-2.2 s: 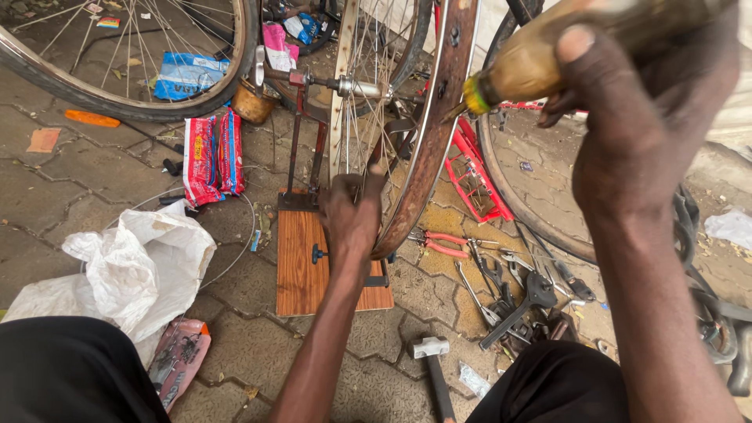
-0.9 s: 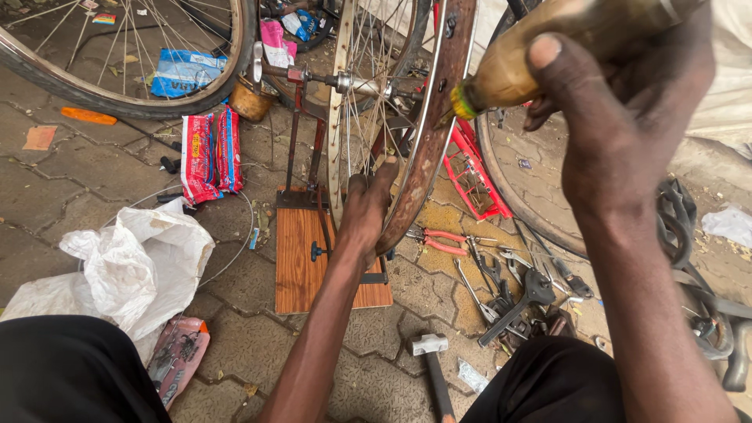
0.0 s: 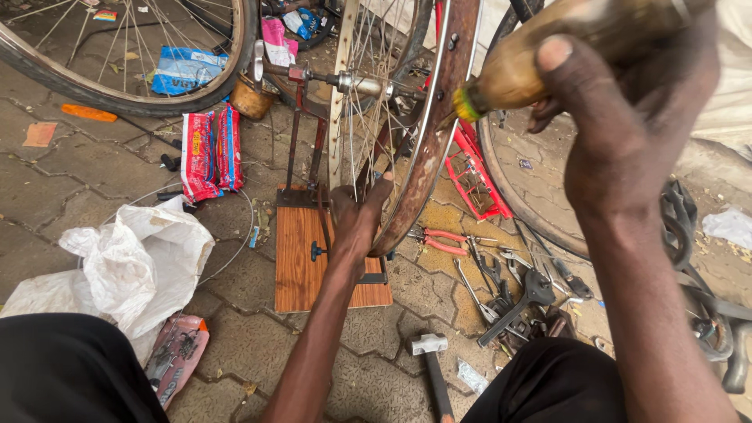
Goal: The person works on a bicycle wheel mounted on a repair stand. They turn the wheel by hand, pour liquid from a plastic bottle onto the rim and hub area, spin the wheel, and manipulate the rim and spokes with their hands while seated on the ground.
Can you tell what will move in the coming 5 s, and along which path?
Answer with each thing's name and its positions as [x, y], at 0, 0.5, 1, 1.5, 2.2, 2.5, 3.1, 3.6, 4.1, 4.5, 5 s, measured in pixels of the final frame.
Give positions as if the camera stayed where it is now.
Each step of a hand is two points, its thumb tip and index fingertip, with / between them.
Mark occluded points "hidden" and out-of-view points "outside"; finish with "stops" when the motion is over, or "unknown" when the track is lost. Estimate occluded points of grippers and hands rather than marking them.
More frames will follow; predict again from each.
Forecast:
plastic oil bottle with yellow cap: [578, 47] [586, 38] [577, 39] [574, 47] [570, 44] [537, 69] [603, 31] [602, 30] [588, 36] [583, 49] [576, 47]
left hand: [387, 183]/[352, 190] [388, 172]/[370, 185] [389, 174]/[353, 184] [392, 156]/[371, 182] [377, 157]/[370, 175] [385, 182]/[368, 186] [384, 176]/[359, 176] [384, 175]/[362, 178] [385, 175]/[367, 178] [388, 166]/[369, 174] [388, 158]/[365, 171]
right hand: [559, 53]/outside [570, 46]/[622, 7] [560, 51]/[616, 3] [559, 57]/[606, 23] [585, 63]/[573, 63] [604, 65]/[576, 77] [565, 57]/[627, 3] [566, 57]/outside [571, 71]/[644, 3] [549, 74]/[618, 6] [560, 66]/[615, 14]

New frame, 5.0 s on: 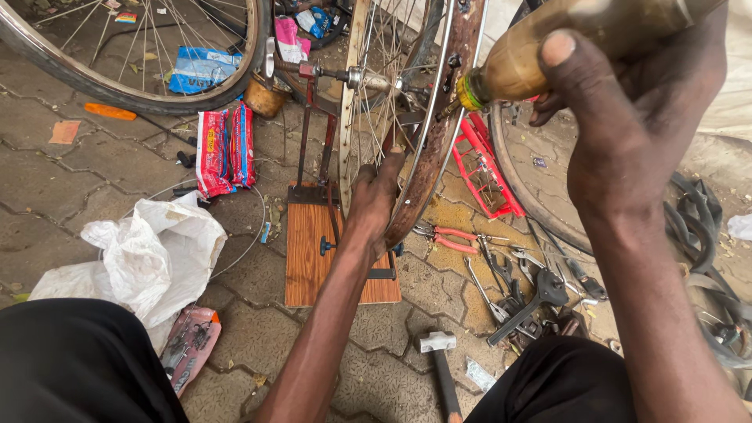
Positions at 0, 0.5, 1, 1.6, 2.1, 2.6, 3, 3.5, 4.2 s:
plastic oil bottle with yellow cap: [587, 39] [591, 37] [593, 34] [570, 51] [572, 49] [577, 48] [582, 44] [563, 49] [587, 46]
left hand: [397, 155]/[375, 168] [402, 177]/[355, 179] [400, 169]/[373, 179] [408, 144]/[371, 167] [398, 138]/[392, 172] [391, 159]/[384, 178] [389, 151]/[386, 178] [392, 138]/[391, 168] [388, 132]/[391, 158]
right hand: [571, 59]/[629, 4] [565, 59]/outside [579, 72]/[651, 7] [529, 76]/[590, 18] [534, 74]/[593, 15] [547, 70]/[613, 6] [560, 71]/[624, 6] [586, 54]/[624, 17] [561, 65]/[622, 9]

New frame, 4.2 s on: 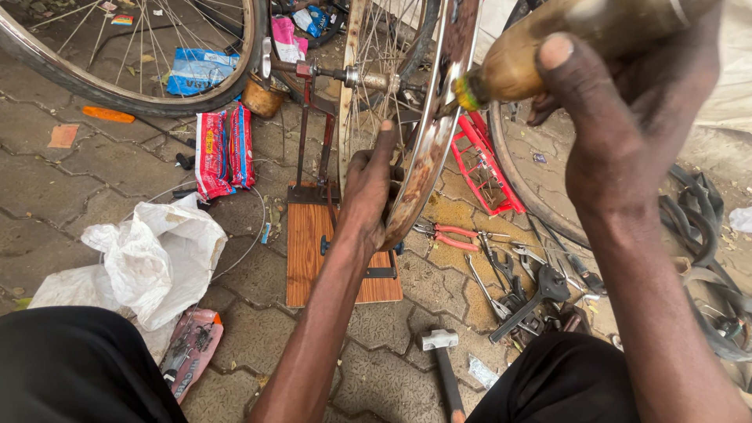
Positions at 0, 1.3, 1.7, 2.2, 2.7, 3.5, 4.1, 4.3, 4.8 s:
plastic oil bottle with yellow cap: [585, 40] [594, 29] [601, 21] [591, 33] [588, 31] [594, 32] [593, 31] [579, 33] [581, 36]
left hand: [387, 130]/[390, 156] [390, 176]/[359, 182] [390, 177]/[382, 185] [391, 164]/[385, 178] [392, 153]/[388, 173] [391, 168]/[364, 179] [394, 159]/[367, 178] [396, 151]/[360, 176] [394, 141]/[367, 170]
right hand: [559, 59]/[619, 2] [550, 56]/outside [561, 47]/outside [555, 56]/outside [548, 54]/outside [560, 59]/outside [554, 53]/outside [536, 59]/[599, 3] [557, 51]/[612, 3]

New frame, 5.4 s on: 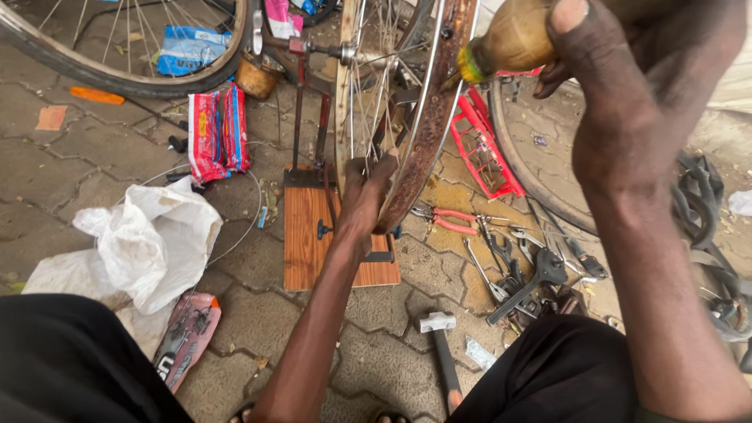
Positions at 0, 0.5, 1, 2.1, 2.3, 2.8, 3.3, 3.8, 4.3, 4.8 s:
plastic oil bottle with yellow cap: [576, 21] [600, 0] outside [591, 7] outside outside outside [583, 12] [582, 9] [592, 6]
left hand: [394, 162]/[365, 163] [388, 156]/[366, 156] [388, 154]/[361, 157] [399, 136]/[375, 149] [380, 132]/[385, 158] [400, 148]/[356, 159] [397, 152]/[356, 158] [398, 136]/[354, 154] [393, 130]/[358, 153] [393, 165]/[375, 165]
right hand: [589, 41]/outside [582, 22]/outside [576, 27]/outside [566, 33]/outside [585, 29]/outside [588, 23]/outside [572, 26]/outside [547, 41]/outside [553, 38]/outside [571, 37]/outside

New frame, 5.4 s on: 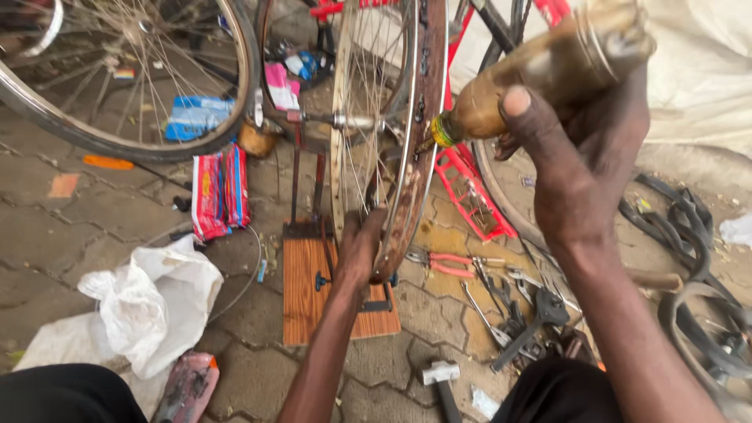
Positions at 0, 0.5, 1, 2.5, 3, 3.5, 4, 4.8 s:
plastic oil bottle with yellow cap: [549, 76] [567, 70] [546, 79] [564, 54] [561, 65] stops
left hand: [380, 209]/[366, 209] [371, 211]/[354, 217] [377, 221]/[361, 226] [383, 214]/[348, 218] [385, 211]/[348, 218] [387, 203]/[352, 215] [386, 199]/[364, 218] [382, 219]/[366, 220]
right hand: [521, 93]/[567, 46] [562, 81]/[583, 53] [517, 102]/[567, 62] [536, 78]/[594, 28] [529, 89]/[585, 38] [528, 95]/[590, 30] [521, 94]/[594, 28] [531, 89]/[592, 37]

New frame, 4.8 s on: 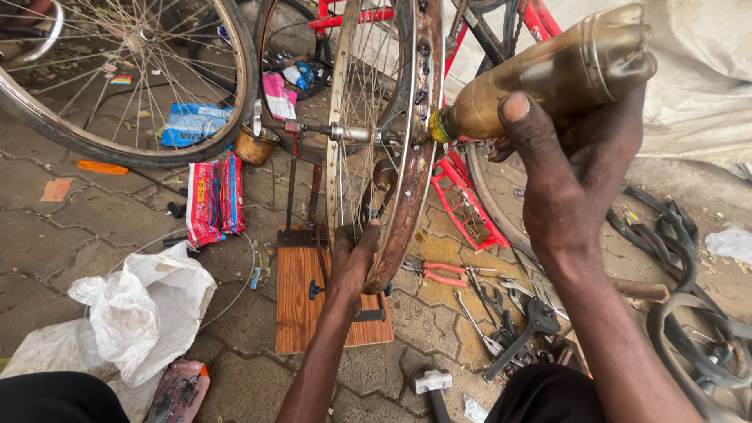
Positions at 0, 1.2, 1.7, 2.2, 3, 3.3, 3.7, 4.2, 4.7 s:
plastic oil bottle with yellow cap: [549, 76] [545, 77] [537, 86] [537, 84] [536, 85] [547, 79] [534, 86] stops
left hand: [377, 227]/[360, 228] [379, 212]/[354, 223] [373, 195]/[353, 214] [368, 223]/[340, 228] [370, 210]/[347, 224] [355, 210]/[362, 231] [372, 234]/[355, 237] [372, 224]/[356, 231] [375, 214]/[350, 226]
right hand: [522, 104]/[578, 56] [514, 105]/[574, 57] [506, 112]/[564, 59] [507, 116]/[565, 62] [505, 118]/[562, 64] [515, 111]/[572, 59] [507, 112]/[561, 57] stops

